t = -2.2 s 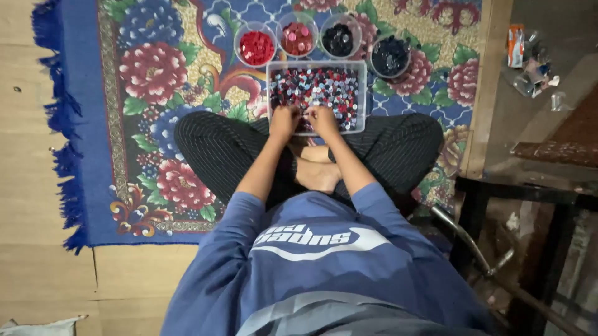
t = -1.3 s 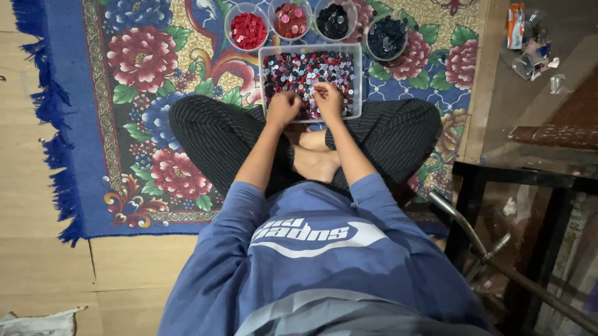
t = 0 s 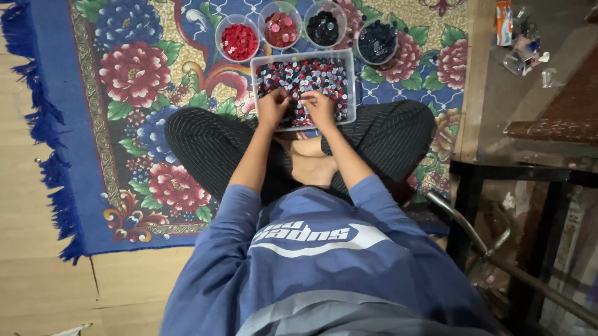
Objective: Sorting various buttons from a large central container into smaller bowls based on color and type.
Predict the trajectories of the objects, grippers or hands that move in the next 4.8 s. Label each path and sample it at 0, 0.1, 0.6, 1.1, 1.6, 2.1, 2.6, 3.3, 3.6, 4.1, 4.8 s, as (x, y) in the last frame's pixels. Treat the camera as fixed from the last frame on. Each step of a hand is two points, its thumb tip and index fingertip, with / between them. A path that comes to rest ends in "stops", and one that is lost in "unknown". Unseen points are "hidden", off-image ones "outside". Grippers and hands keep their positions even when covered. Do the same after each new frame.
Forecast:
dark navy button: hidden hidden hidden hidden hidden (303, 94) (307, 94) (346, 65) hidden hidden hidden
left hand: (288, 101)/(285, 98) (291, 99)/(288, 95) (292, 96)/(292, 91) (296, 99)/(296, 94) (297, 105)/(296, 98) (294, 102)/(293, 96) (253, 56)/(241, 45) (287, 109)/(287, 102) (278, 99)/(280, 91) (288, 116)/(282, 101) (280, 95)/(281, 84)
right hand: (301, 101)/(301, 95) (303, 101)/(302, 95) (306, 98)/(305, 89) (302, 101)/(301, 92) (303, 102)/(301, 87) (306, 101)/(306, 83) (307, 101)/(307, 89) (344, 66)/(345, 61) (372, 45)/(378, 38) (310, 124)/(318, 106) (315, 90)/(316, 87)

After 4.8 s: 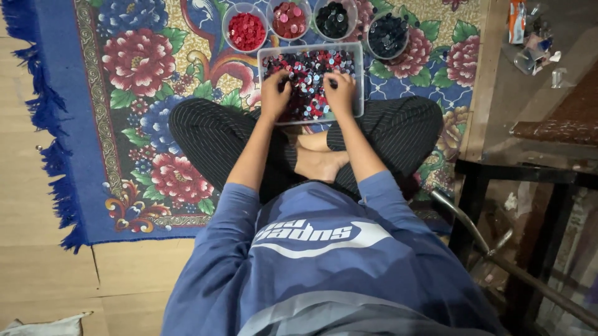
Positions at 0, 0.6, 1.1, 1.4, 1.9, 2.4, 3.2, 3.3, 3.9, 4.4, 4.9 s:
left hand: (288, 84)/(290, 73) (304, 108)/(305, 105) (296, 101)/(295, 99) (296, 101)/(295, 99) (295, 102)/(296, 99) (301, 102)/(306, 93) (305, 99)/(303, 92) (307, 101)/(307, 92) (304, 100)/(303, 94) (303, 100)/(301, 90) (304, 99)/(304, 95)
right hand: (324, 81)/(325, 77) (329, 98)/(324, 97) (326, 104)/(315, 102) (320, 118)/(309, 108) (317, 113)/(312, 109) (304, 100)/(306, 89) (309, 96)/(310, 85) (307, 98)/(309, 87) (307, 98)/(309, 84) stops

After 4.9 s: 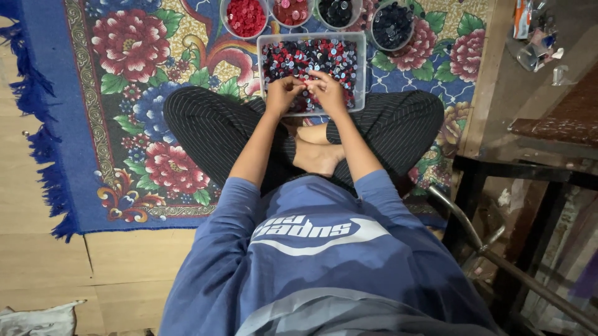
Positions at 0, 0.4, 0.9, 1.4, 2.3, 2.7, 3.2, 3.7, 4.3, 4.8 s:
small red button: (306, 83) (257, 33) hidden hidden hidden hidden hidden hidden hidden hidden
dark navy button: hidden hidden (306, 59) (300, 52) (348, 48) hidden hidden hidden hidden hidden
left hand: (303, 89)/(303, 84) (264, 36)/(264, 33) (295, 83)/(293, 67) (298, 93)/(298, 83) (290, 84)/(291, 72) (293, 84)/(286, 68) (293, 85)/(292, 81) (289, 76)/(287, 72) stops
right hand: (309, 86)/(309, 70) (313, 83)/(313, 70) (306, 64)/(305, 53) (296, 57)/(296, 48) (345, 50)/(350, 41) (335, 64)/(335, 52) (310, 89)/(307, 82) (363, 31)/(370, 21) (365, 24)/(365, 20) (325, 70)/(323, 60)

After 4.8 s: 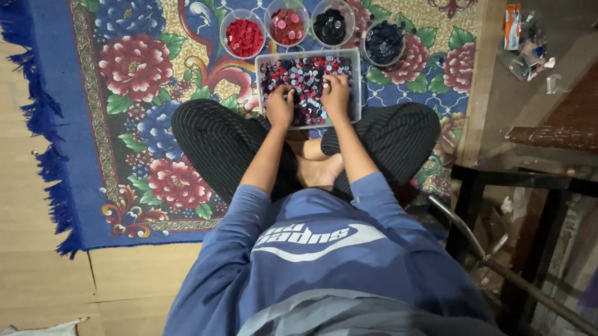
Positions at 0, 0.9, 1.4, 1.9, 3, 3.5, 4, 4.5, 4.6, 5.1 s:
left hand: (292, 92)/(291, 90) (287, 68)/(279, 63) (293, 67)/(283, 64) (297, 80)/(292, 74) (307, 95)/(304, 89) (305, 95)/(304, 92) (302, 92)/(302, 85) (308, 94)/(307, 89) (307, 95)/(306, 89) (303, 93)/(301, 87)
right hand: (326, 86)/(324, 77) (308, 97)/(301, 94) (309, 99)/(302, 98) (309, 94)/(302, 87) (308, 96)/(309, 87) (307, 96)/(306, 88) (309, 94)/(311, 85) (308, 96)/(309, 85) (309, 96)/(309, 86) (319, 88)/(320, 81)

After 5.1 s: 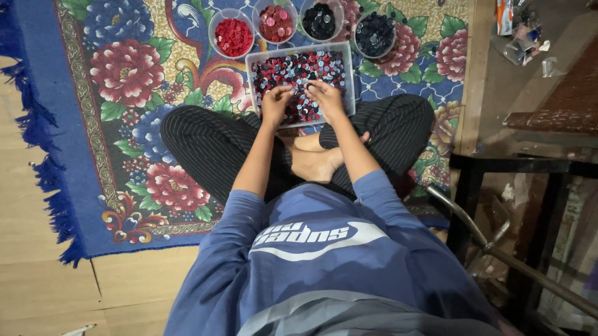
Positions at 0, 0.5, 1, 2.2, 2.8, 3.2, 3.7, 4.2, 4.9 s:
dark navy button: (307, 85) (331, 70) hidden hidden hidden hidden hidden hidden hidden
left hand: (294, 92)/(292, 87) (283, 89)/(283, 85) (281, 91)/(279, 81) (295, 94)/(294, 88) (294, 93)/(294, 89) (285, 86)/(282, 84) (273, 71)/(267, 71) (290, 88)/(289, 83) (296, 89)/(293, 82)
right hand: (310, 87)/(310, 79) (335, 72)/(337, 65) (359, 46)/(360, 32) (306, 89)/(308, 82) (308, 87)/(307, 82) (304, 91)/(306, 84) (300, 94)/(304, 85) (301, 93)/(302, 79) (327, 76)/(327, 74)

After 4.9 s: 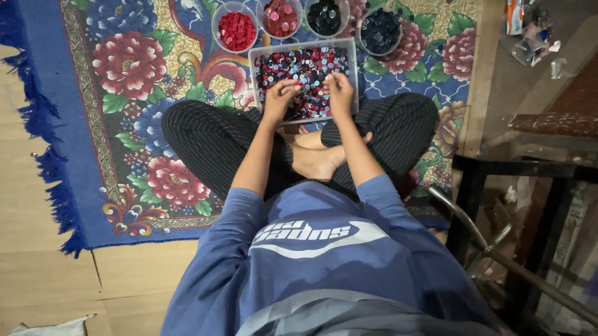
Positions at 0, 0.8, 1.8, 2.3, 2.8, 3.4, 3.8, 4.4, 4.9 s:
small red button: (299, 84) (280, 69) hidden hidden hidden hidden hidden hidden hidden
left hand: (300, 88)/(297, 81) (286, 72)/(281, 67) (299, 102)/(298, 96) (301, 94)/(301, 85) (297, 94)/(300, 81) (299, 94)/(295, 88) (304, 98)/(304, 92) stops
right hand: (331, 76)/(331, 74) (329, 82)/(327, 70) (310, 103)/(308, 98) (312, 95)/(311, 89) (313, 96)/(311, 88) (314, 95)/(312, 86) (309, 100)/(310, 91) (311, 96)/(305, 86) (309, 97)/(308, 92)

